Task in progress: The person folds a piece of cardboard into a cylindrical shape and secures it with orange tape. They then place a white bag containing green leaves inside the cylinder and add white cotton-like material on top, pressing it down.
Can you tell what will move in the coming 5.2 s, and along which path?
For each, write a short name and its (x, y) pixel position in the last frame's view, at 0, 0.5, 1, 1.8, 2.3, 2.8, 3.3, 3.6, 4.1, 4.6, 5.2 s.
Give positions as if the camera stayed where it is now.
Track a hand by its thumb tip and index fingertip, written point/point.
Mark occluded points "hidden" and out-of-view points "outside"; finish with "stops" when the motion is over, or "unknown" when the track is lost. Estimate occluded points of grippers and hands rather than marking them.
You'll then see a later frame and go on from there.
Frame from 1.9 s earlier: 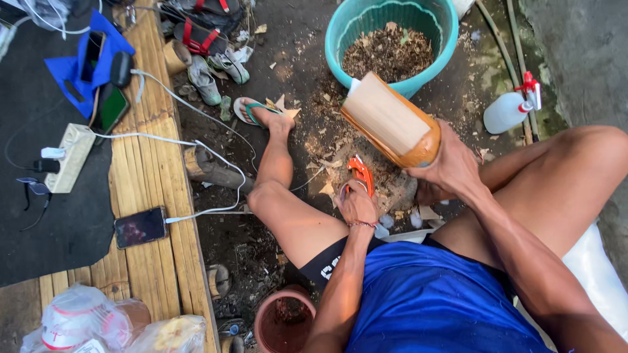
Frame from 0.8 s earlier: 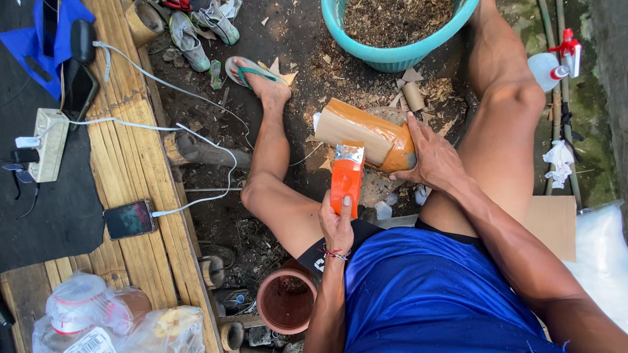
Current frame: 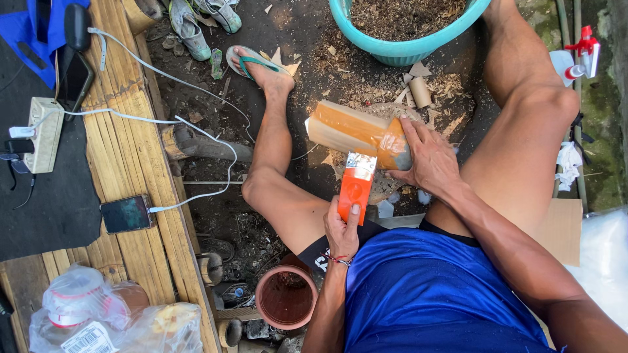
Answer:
taped cardboard cylinder with wrapped plant: (359, 135) (362, 139) (364, 139) (359, 136) (368, 132) (373, 102) (362, 109) (361, 112) (364, 123) (368, 108) (362, 118)
orange tape dispenser: (356, 187) (366, 189) (382, 200) (381, 189) (389, 175) (401, 156) (397, 143) (403, 135) (371, 181) (394, 148) (378, 152)
left hand: (357, 202)/(355, 203) (365, 207)/(359, 207) (380, 221)/(368, 215) (381, 208)/(368, 191) (390, 190)/(379, 183) (397, 173)/(380, 159) (397, 162)/(382, 154) (406, 146)/(391, 147) (373, 192)/(357, 179) (391, 167)/(379, 160) (378, 163)/(366, 173)
right hand: (391, 178)/(404, 116) (394, 179)/(413, 115) (402, 166)/(390, 164) (394, 136)/(396, 125) (415, 104)/(409, 88) (411, 136)/(428, 99) (404, 138)/(418, 90) (403, 150)/(406, 120) (399, 165)/(406, 122) (403, 146)/(425, 99) (397, 168)/(419, 105)

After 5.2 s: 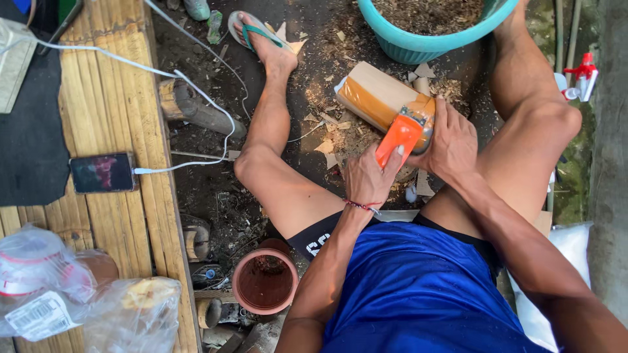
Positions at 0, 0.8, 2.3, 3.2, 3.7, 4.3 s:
taped cardboard cylinder with wrapped plant: (384, 103) (385, 127) (395, 117) (397, 122) (400, 127) (408, 104)
orange tape dispenser: (400, 138) (423, 148) (428, 167) (437, 169) (430, 191) (415, 172)
left hand: (401, 148)/(383, 158) (399, 155)/(392, 165) (399, 157)/(390, 166) (395, 158)/(394, 169) (390, 179)/(381, 182) (382, 172)/(372, 176)
right hand: (409, 158)/(443, 99) (408, 176)/(439, 109) (415, 169)/(448, 110) (417, 176)/(452, 112) (427, 172)/(436, 121) (432, 155)/(462, 94)

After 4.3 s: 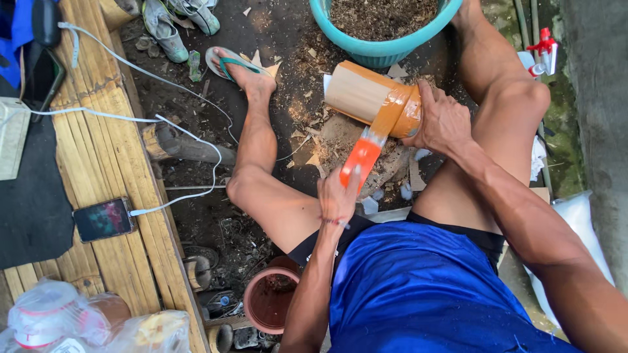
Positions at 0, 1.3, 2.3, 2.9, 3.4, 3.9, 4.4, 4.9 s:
taped cardboard cylinder with wrapped plant: (374, 100) (404, 157) (420, 154) (412, 151) (412, 152) (411, 154) (405, 151) (404, 150)
orange tape dispenser: (362, 159) (394, 169) stops
left hand: (358, 167)/(352, 174) (421, 202)/(399, 149) (415, 194)/(373, 134) (423, 185)/(412, 169) (403, 161)/(394, 151) (385, 158)/(381, 146) (403, 179)/(401, 168) (404, 181)/(393, 166)
right hand: (406, 144)/(421, 81) (434, 206)/(419, 141) (429, 135)/(408, 108) (424, 121)/(395, 109) (423, 189)/(425, 171) (401, 197)/(400, 160) (410, 182)/(405, 165) (414, 175)/(411, 152)

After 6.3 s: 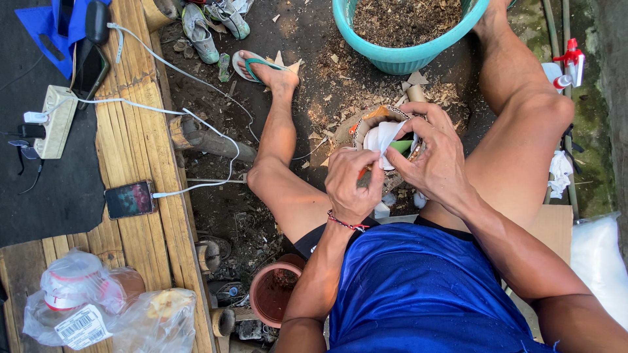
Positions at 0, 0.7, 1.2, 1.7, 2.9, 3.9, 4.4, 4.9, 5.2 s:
taped cardboard cylinder with wrapped plant: (388, 140) (389, 141) (406, 161) stops
plastic bag of white stuffing: (599, 265) (599, 265) (599, 265) (599, 265) (621, 246) (620, 233) (623, 205) stops
wad of white stuffing: hidden hidden hidden hidden outside outside (614, 228) (316, 195) (391, 174)
tuft of white stuffing: hidden hidden hidden hidden hidden hidden hidden (518, 207) (496, 187)
left hand: (378, 160)/(376, 154) (386, 172)/(385, 165) (440, 279)/(428, 278) (611, 295)/(615, 285) (611, 276)/outside outside outside (335, 189)/(311, 181) (419, 183)/(394, 157)
right hand: (391, 151)/(403, 138) (409, 158)/(399, 141) outside outside outside outside (589, 262)/(620, 258) (527, 208)/(534, 197) (511, 192)/(540, 181)

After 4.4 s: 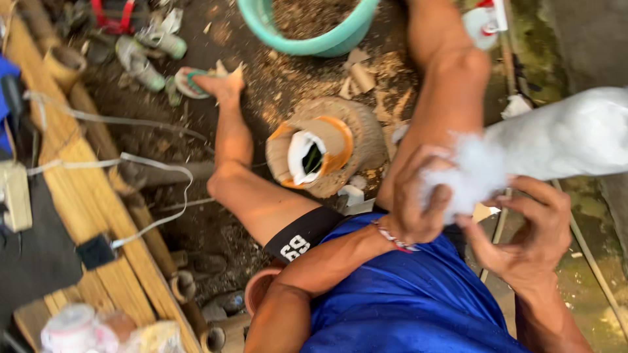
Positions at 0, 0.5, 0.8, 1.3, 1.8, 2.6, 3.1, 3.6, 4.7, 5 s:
wad of white stuffing: (466, 178) (220, 206) (265, 174) (240, 169) (221, 181) (300, 227) (268, 152) (265, 160) (264, 168) (265, 167)
tuft of white stuffing: hidden (391, 175) (365, 162) (357, 124) (253, 151) (262, 135) stops
tuft of white stuffing: hidden hidden hidden hidden hidden (311, 236) (377, 142) (345, 140) (274, 148) (282, 152)
left hand: (461, 184)/(463, 167) (235, 196)/(213, 194) (291, 177)/(261, 158) (265, 159)/(245, 162) (217, 167)/(214, 170) (296, 213)/(288, 205) (283, 152)/(267, 144) (283, 158)/(267, 152) (271, 162)/(266, 147) (271, 162)/(263, 149)
right hand: (467, 211)/(489, 202) (399, 174)/(403, 163) (378, 164)/(399, 148) (369, 131)/(407, 112) (264, 156)/(257, 146) (331, 232)/(316, 220) (383, 150)/(381, 138) (348, 148)/(365, 132) (302, 171)/(285, 157) (304, 179)/(290, 162)

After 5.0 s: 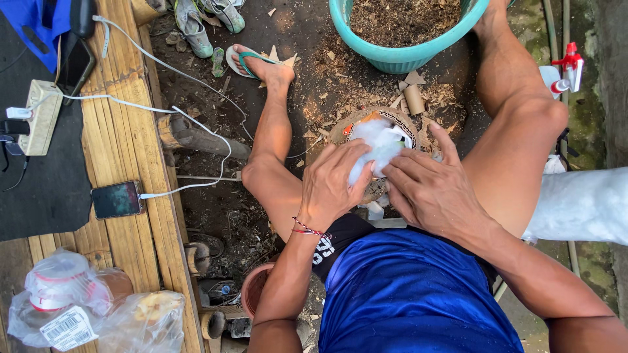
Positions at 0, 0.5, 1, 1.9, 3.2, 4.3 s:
wad of white stuffing: (361, 167) (326, 184) (365, 235) (365, 159) (354, 207) (364, 169)
left hand: (368, 164)/(365, 149) (339, 167)/(323, 146) (372, 251)/(360, 224) (368, 154)/(363, 145) (356, 223)/(334, 209) (370, 173)/(363, 166)
right hand: (393, 189)/(387, 168) (386, 183)/(376, 160) (390, 247)/(389, 236) (388, 143)/(385, 125) (383, 230)/(383, 208) (383, 173)/(372, 153)

